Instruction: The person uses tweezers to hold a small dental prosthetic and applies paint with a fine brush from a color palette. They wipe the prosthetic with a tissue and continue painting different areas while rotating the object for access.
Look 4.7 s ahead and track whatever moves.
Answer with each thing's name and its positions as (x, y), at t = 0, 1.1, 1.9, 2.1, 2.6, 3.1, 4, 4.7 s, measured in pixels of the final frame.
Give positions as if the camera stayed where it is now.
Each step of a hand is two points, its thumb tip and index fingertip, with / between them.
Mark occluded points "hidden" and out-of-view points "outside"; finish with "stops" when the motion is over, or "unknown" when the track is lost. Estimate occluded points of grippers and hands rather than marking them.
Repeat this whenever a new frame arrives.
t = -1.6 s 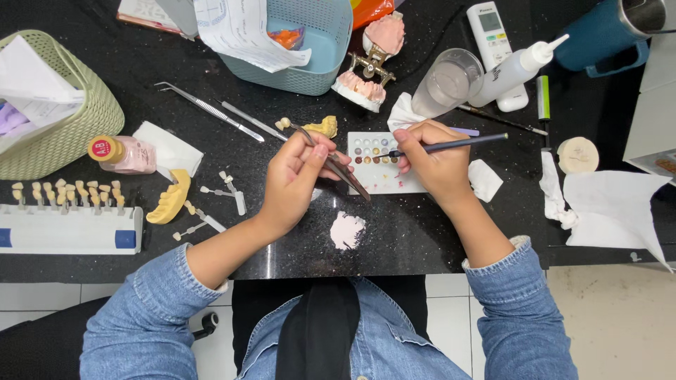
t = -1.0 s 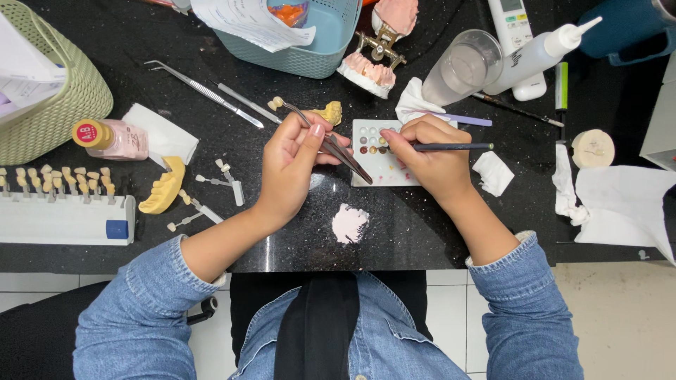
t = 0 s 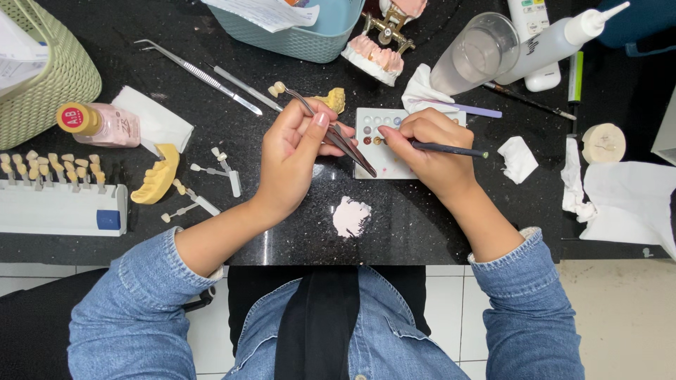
dark metal tweezers: (334, 132) (335, 134) (337, 136) (339, 138) (359, 162) (329, 167) (330, 161) (328, 159)
small dental prosthetic: (277, 89) (276, 92) (279, 95) (284, 109) (317, 138) (298, 152) (306, 153) (304, 155)
fine dark blue paintbrush: (433, 147) (434, 145) (433, 148) (466, 133) (445, 198) (382, 212) (388, 204) (384, 207)
left hand: (321, 115)/(332, 117) (321, 117)/(331, 119) (324, 121)/(333, 123) (328, 129)/(337, 127) (350, 160)/(357, 148) (330, 158)/(336, 148) (332, 162)/(339, 150) (333, 164)/(339, 151)
right hand: (384, 133)/(402, 139) (384, 128)/(400, 136) (385, 130)/(401, 139) (418, 112)/(418, 130) (399, 187)/(408, 175) (343, 193)/(356, 183) (338, 188)/(351, 171) (334, 188)/(349, 174)

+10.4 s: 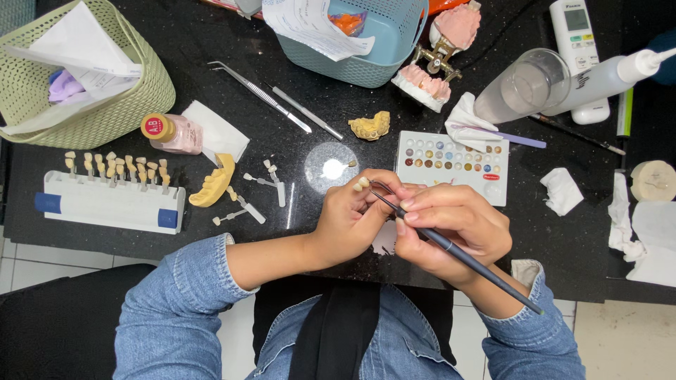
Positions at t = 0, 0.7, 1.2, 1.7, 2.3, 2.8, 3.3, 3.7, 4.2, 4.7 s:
dark metal tweezers: (386, 190) (387, 190) (385, 190) (383, 188) (397, 206) (392, 199) (392, 195) stops
small dental prosthetic: (361, 185) (359, 185) (358, 184) (358, 182) (341, 179) (340, 168) (342, 166) (341, 163) (345, 161) (348, 157)
fine dark blue paintbrush: (456, 251) (460, 251) (463, 250) (462, 247) (629, 306) hidden outside (603, 357) (542, 296) (539, 271)
gray desk lamp: hidden hidden hidden hidden hidden hidden outside (498, 8) (447, 51) (460, 81)
left hand: (391, 200)/(399, 189) (392, 200)/(400, 189) (392, 199)/(399, 187) (391, 198)/(399, 187) (383, 195)/(388, 192) (378, 187)/(383, 182) (380, 183)/(383, 180) (379, 181)/(383, 178) (383, 181)/(389, 177) (385, 178)/(392, 172)
right hand: (397, 224)/(412, 213) (400, 223)/(417, 213) (400, 220)/(416, 211) (399, 220)/(415, 212) (670, 240)/outside unknown

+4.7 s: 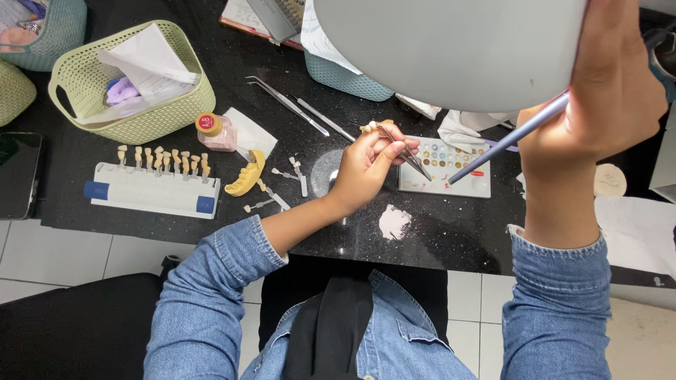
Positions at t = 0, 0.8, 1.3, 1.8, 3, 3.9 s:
dark metal tweezers: (405, 153) (408, 150) (401, 149) (395, 136) (401, 135) (399, 129)
fine dark blue paintbrush: (514, 136) (613, 197) (468, 160) (445, 159) (459, 166) (457, 159)
gray desk lamp: (454, 51) (469, 48) stops
left hand: (398, 142)/(402, 139) (402, 143)/(407, 141) (395, 145)/(400, 142) (400, 141)/(401, 133) (406, 146)/(411, 135) (403, 139)/(410, 127)
right hand: (548, 31)/outside (655, 223)/(586, 154) (423, 146)/(428, 138) (411, 149)/(421, 140) (420, 149)/(430, 141) (413, 143)/(422, 133)

